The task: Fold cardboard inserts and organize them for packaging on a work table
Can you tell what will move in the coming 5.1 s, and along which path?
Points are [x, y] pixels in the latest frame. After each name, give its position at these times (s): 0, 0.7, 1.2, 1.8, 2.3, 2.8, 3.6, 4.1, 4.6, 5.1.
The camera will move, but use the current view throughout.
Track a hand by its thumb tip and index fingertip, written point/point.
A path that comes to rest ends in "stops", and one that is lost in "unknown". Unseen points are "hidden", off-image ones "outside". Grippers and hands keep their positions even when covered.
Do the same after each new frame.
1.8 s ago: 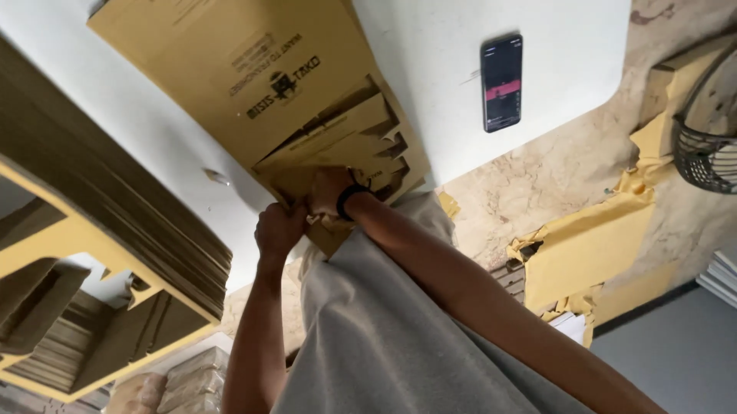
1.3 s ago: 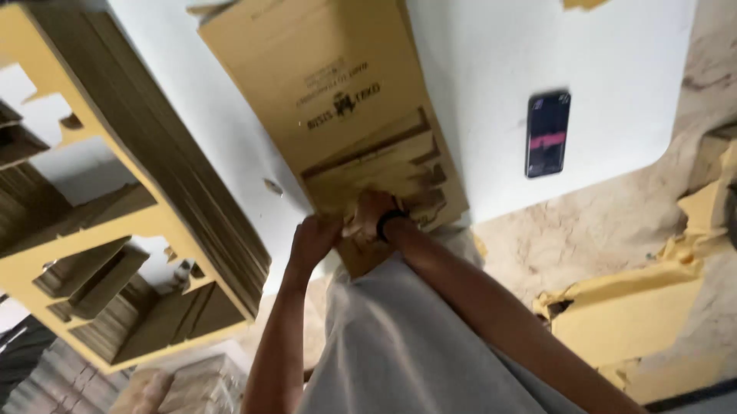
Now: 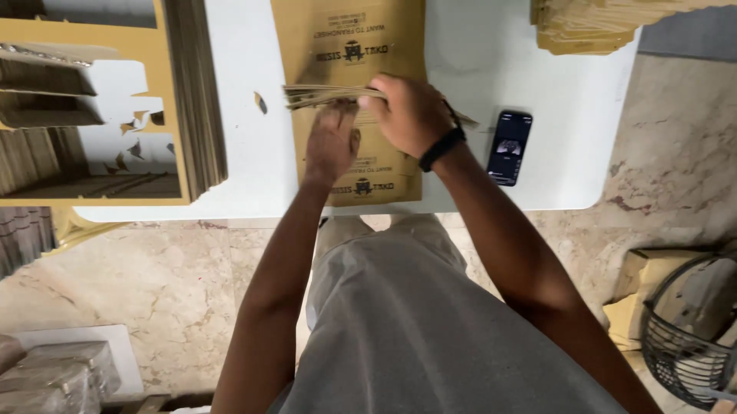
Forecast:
bunch of printed die-cut box blanks: [359, 161] [356, 177] [360, 182] [313, 314] [416, 251] [459, 217] outside outside outside outside
bunch of large printed cardboard sheets: [355, 75] [362, 80] [363, 84] [354, 87] [370, 77] stops
left hand: [356, 130]/[354, 120] [353, 204]/[335, 217] [347, 203]/[335, 211] [303, 352]/[299, 370] [356, 299]/[347, 299] [395, 240]/[369, 215] [670, 131]/[642, 133] outside [527, 103]/[516, 104] [382, 200]/[376, 174]
right hand: [363, 101]/[371, 100] [366, 119]/[368, 120] [374, 133]/[371, 136] [370, 212]/[362, 189] [427, 223]/[413, 218] [474, 185]/[458, 185] [694, 136]/[625, 126] unknown

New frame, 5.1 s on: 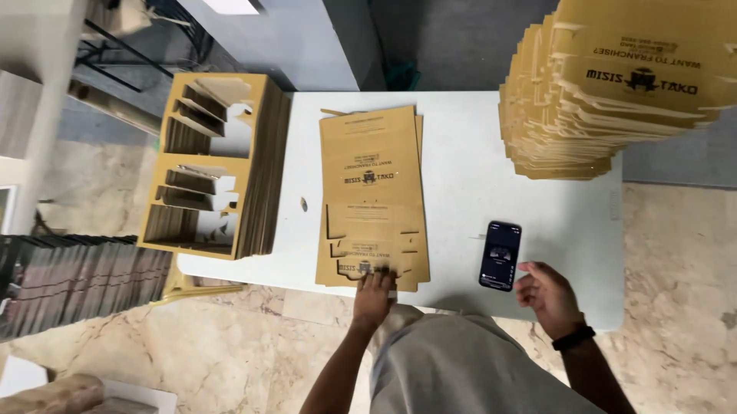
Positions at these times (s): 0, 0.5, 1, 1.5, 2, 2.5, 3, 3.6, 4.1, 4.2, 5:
bunch of large printed cardboard sheets: [371, 198] [366, 200] [327, 202] [309, 239] [363, 215] [381, 220] [375, 223] stops
left hand: [395, 300]/[391, 275] [377, 275]/[375, 270] [282, 212]/[322, 179] [184, 336]/[253, 223] [264, 151]/[292, 134] [319, 228]/[320, 229] [332, 233]/[326, 243] [335, 241]/[328, 242] [342, 224]/[332, 229] [345, 226]/[333, 236] [334, 236]/[329, 220]
right hand: [533, 264]/[521, 267] [502, 291]/[496, 290] [420, 332]/[414, 337] [400, 319]/[421, 293] [420, 257]/[422, 257] [411, 253]/[419, 251] [423, 257]/[430, 258] [337, 237]/[343, 253] [341, 237]/[347, 255] [346, 243]/[348, 258] [339, 235]/[342, 253]

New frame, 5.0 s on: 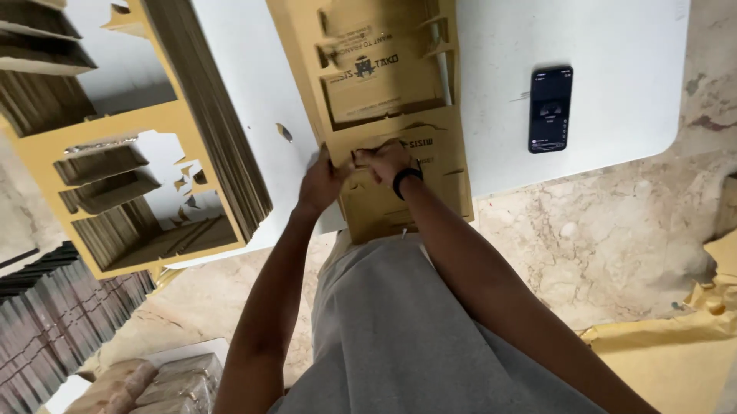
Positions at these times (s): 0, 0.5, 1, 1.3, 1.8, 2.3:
left hand: [350, 161]/[327, 140] [346, 184]/[330, 164] [353, 196]/[343, 195] [358, 211]/[340, 198] [360, 212]/[341, 209] [368, 223]/[351, 223]
right hand: [355, 156]/[369, 178] [351, 186]/[365, 202] [355, 185]/[363, 197] [364, 209]/[381, 210] [373, 210]/[385, 216] [377, 209]/[380, 208]

